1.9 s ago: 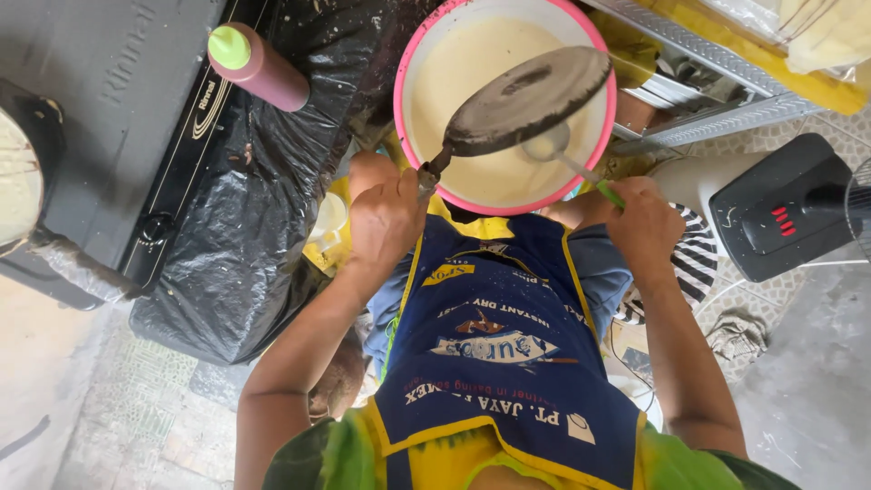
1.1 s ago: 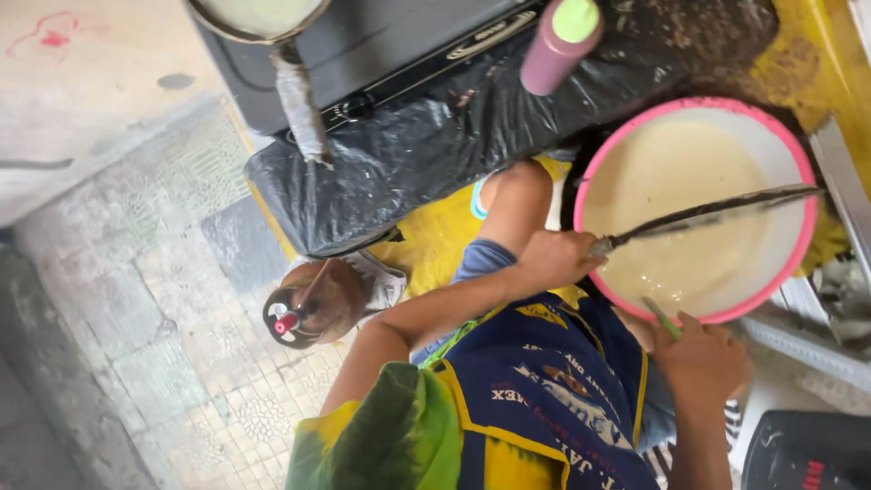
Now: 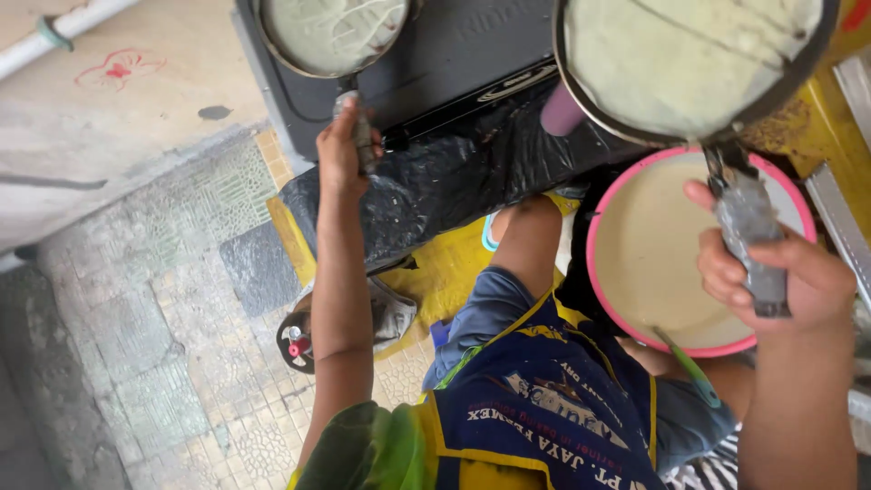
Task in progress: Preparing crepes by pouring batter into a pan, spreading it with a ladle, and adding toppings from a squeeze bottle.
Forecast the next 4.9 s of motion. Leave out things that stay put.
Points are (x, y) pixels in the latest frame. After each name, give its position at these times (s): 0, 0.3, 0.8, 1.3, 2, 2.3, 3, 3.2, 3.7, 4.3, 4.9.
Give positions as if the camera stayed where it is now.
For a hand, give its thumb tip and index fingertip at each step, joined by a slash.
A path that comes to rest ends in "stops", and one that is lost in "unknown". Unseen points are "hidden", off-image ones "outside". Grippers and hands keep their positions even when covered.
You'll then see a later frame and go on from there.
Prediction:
black frying pan with wrapped handle: (335, 24) (360, 44) stops
black frying pan with wrapped handle: (691, 54) outside outside outside (694, 49) (519, 56) (633, 50) (638, 38) (398, 62) (657, 262) (701, 263)
squeeze bottle with green cap: (561, 112) (561, 112) (561, 112) (561, 112) (561, 112) (561, 112) (561, 112) (561, 112) (561, 112) (731, 313) (802, 383)
left hand: (348, 100)/(370, 115) (307, 134)/(349, 125) (453, 202)/(483, 240) (502, 219)/(517, 253) (688, 291)/(676, 243) (571, 255)/(563, 251) (670, 235)/(645, 230) (670, 237)/(643, 233) (477, 245)/(475, 240) (575, 324)/(556, 341) (604, 321)/(586, 336)
right hand: (759, 252)/(690, 193) outside outside outside (761, 243)/(713, 249) (780, 241)/(766, 239) outside outside (569, 165)/(650, 91) (687, 330)/(733, 287) (753, 365)/(794, 342)

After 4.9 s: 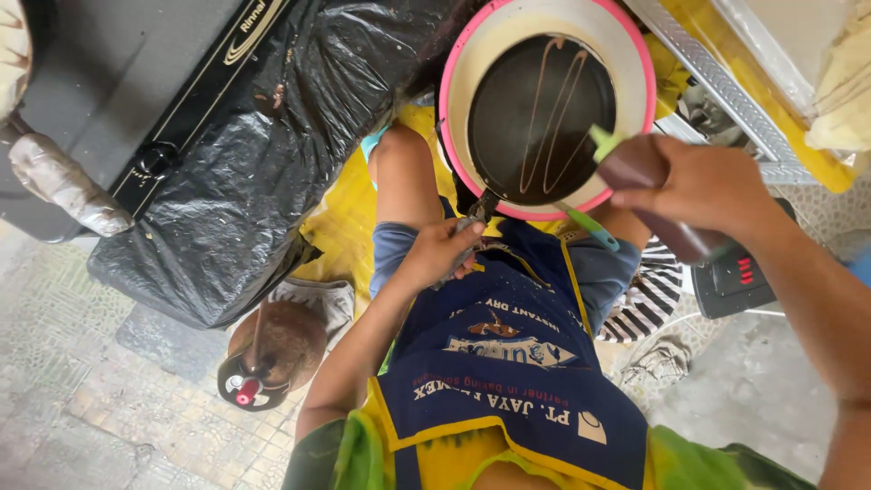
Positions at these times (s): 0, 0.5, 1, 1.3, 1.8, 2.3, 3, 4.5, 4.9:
black frying pan with wrapped handle: (542, 120) (89, 66) (547, 95) (720, 200) (728, 190) (566, 94) (544, 95) (593, 110) (627, 127)
ladle with green handle: (585, 223) (585, 223) (585, 223) (582, 221) (578, 217) (573, 213) (659, 174) (631, 122) (660, 134)
squeeze bottle with green cap: (660, 193) (336, 5) stops
left hand: (479, 225)/(472, 246) (303, 248)/(317, 266) (471, 256)/(459, 272) (567, 292)/(548, 302) (574, 274)/(558, 284) (479, 209)/(459, 226) (460, 163)/(426, 158) (529, 146)/(512, 180) (534, 201)/(514, 215)
right hand: (614, 200)/(643, 157) (323, 51)/outside (787, 150)/(793, 154) (754, 271)/(768, 249) (670, 300)/(688, 296) (582, 230)/(591, 212) (737, 222)/(739, 192) (677, 217)/(698, 178) (684, 222)/(706, 197)

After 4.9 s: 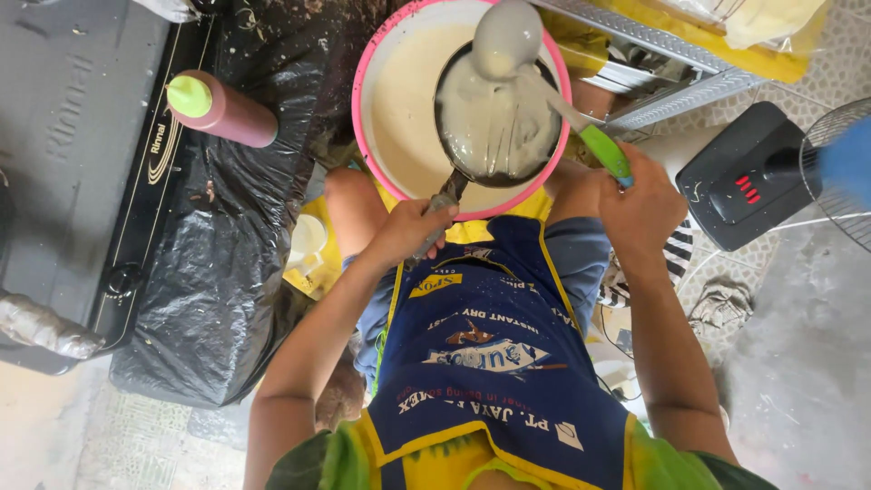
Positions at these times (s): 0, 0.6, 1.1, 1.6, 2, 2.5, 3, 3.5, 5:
black frying pan with wrapped handle: (498, 116) (504, 110) (489, 120) (471, 108) (414, 106) outside outside outside outside
black frying pan with wrapped handle: (170, 8) (170, 8) (170, 8) (170, 8) (170, 8) outside outside outside (14, 218)
ladle with green handle: (558, 102) (573, 103) (540, 173) (520, 199) (541, 206) stops
squeeze bottle with green cap: (225, 110) (225, 110) (225, 110) (225, 110) (225, 110) (225, 110) (225, 110) (225, 110) (239, 123)
left hand: (455, 207)/(447, 225) (457, 216)/(452, 233) (408, 203)/(380, 203) (407, 200)/(391, 200) (420, 199)/(423, 218) outside/(275, 25) outside (274, 37)/(339, 35) (230, 291)/(238, 291)
right hand: (611, 177)/(619, 146) (638, 184)/(649, 151) (583, 205)/(571, 183) (530, 213)/(529, 192) (320, 50)/(333, 48) outside (624, 37)/(586, 27) outside (261, 160)/(242, 84)

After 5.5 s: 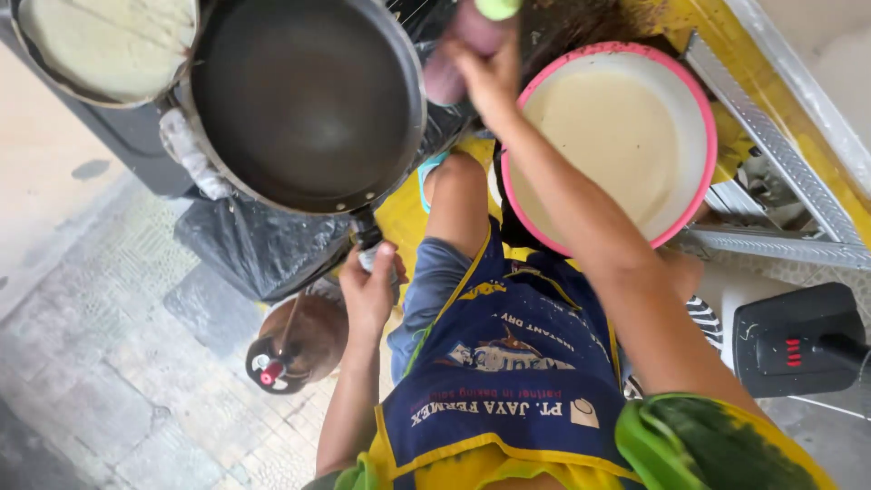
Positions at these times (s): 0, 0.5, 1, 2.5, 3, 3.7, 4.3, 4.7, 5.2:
black frying pan with wrapped handle: (302, 95) (598, 184) (612, 149) (605, 142) (629, 129) (611, 102) (648, 180) (666, 179) (686, 185)
ladle with green handle: (623, 269) (623, 269) (623, 269) (727, 226) (685, 181) (687, 175) (696, 183) (736, 193) (712, 181)
squeeze bottle with green cap: (467, 48) (679, 198) (712, 241) (422, 38) stops
left hand: (389, 245)/(395, 258) (536, 264)/(515, 279) (542, 243)/(527, 258) (513, 201)/(487, 186) (553, 178)/(534, 199) (556, 209)/(553, 225) (573, 232)/(551, 242) (571, 248)/(558, 260) (581, 255)/(568, 271)
right hand: (452, 50)/(489, 16) (631, 215)/(682, 185) (668, 232)/(697, 213) (785, 279)/(780, 245) (733, 266)/(735, 225) (745, 275)/(739, 236) (706, 271)/(731, 242) (736, 287)/(764, 260) (728, 272)/(754, 244)

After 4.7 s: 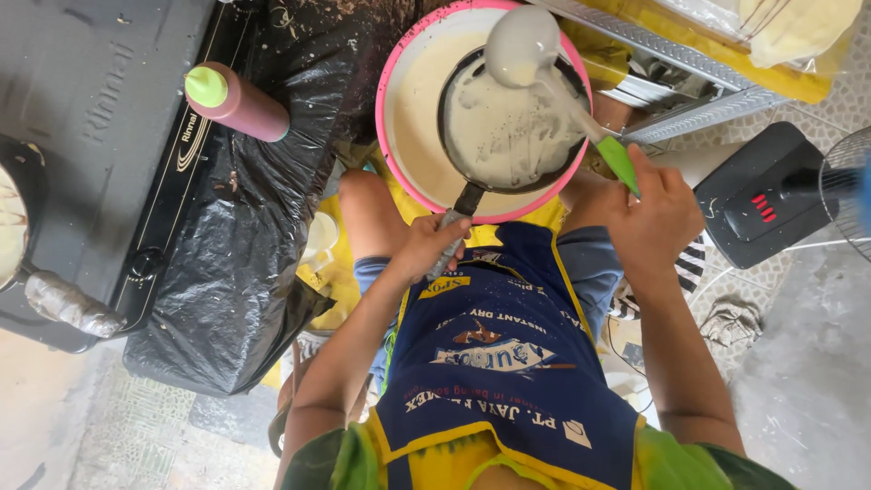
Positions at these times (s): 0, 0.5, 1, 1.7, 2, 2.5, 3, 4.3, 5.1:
black frying pan with wrapped handle: (11, 229) (11, 229) (11, 229) (11, 229) (11, 229) (11, 229) outside outside outside
black frying pan with wrapped handle: (514, 120) (531, 118) (509, 121) (487, 123) (488, 120) (427, 126) (121, 76) hidden hidden
ladle with green handle: (572, 106) (541, 107) (568, 108) (543, 183) (536, 200) hidden hidden (564, 213) (564, 213)
left hand: (468, 220)/(467, 235) (478, 224)/(478, 241) (461, 221)/(458, 238) (408, 203)/(390, 195) (417, 206)/(397, 190) (431, 218)/(419, 220) (194, 222)/(217, 230) (376, 183)/(347, 218) (488, 169)/(460, 128)
right hand: (627, 187)/(633, 153) (609, 178)/(611, 144) (627, 190)/(634, 151) (573, 211)/(569, 199) (556, 218)/(547, 201) (312, 241)/(308, 233) outside (807, 20)/outside (544, 63)/(526, 82)

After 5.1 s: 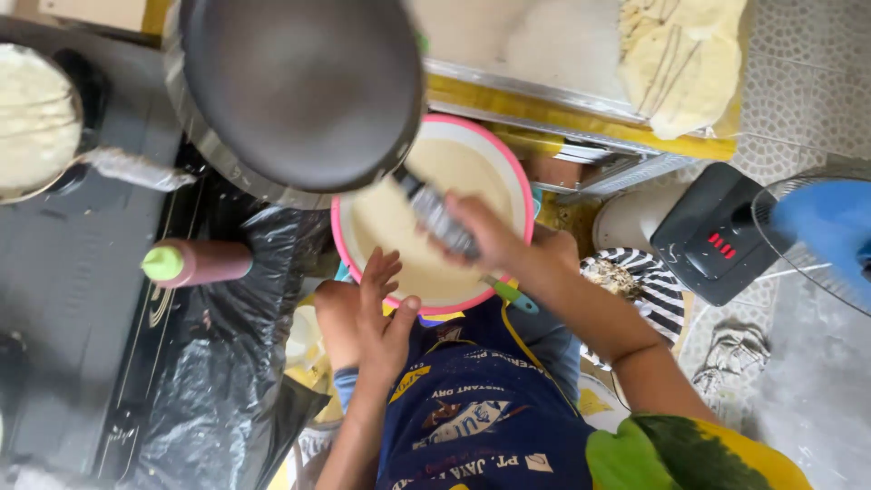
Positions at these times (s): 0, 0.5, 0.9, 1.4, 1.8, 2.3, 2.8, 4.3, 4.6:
black frying pan with wrapped handle: (299, 82) outside (317, 290) (455, 257) (374, 251) (175, 338) (382, 248) (363, 192) (422, 205)
ladle with green handle: (509, 293) (509, 293) (509, 293) (509, 293) (509, 293) (505, 279) (502, 265) (438, 233) (448, 238)
squeeze bottle with green cap: (199, 261) (197, 254) (384, 302) (522, 282) (454, 233) (317, 242) (199, 249) stops
left hand: (415, 297)/(385, 263) outside (343, 395)/(348, 404) (437, 353)/(437, 357) (377, 368)/(381, 376) (281, 441)/(283, 427) (374, 352)/(368, 365) (386, 295)/(403, 299) (392, 275)/(409, 292)
right hand: (448, 198)/(439, 211) (200, 296)/(202, 217) (343, 331)/(357, 263) (487, 312)/(514, 256) (423, 233)/(451, 192) (220, 252)/(217, 226) (523, 271)/(530, 271) (541, 273)/(509, 247) (524, 277)/(514, 250)

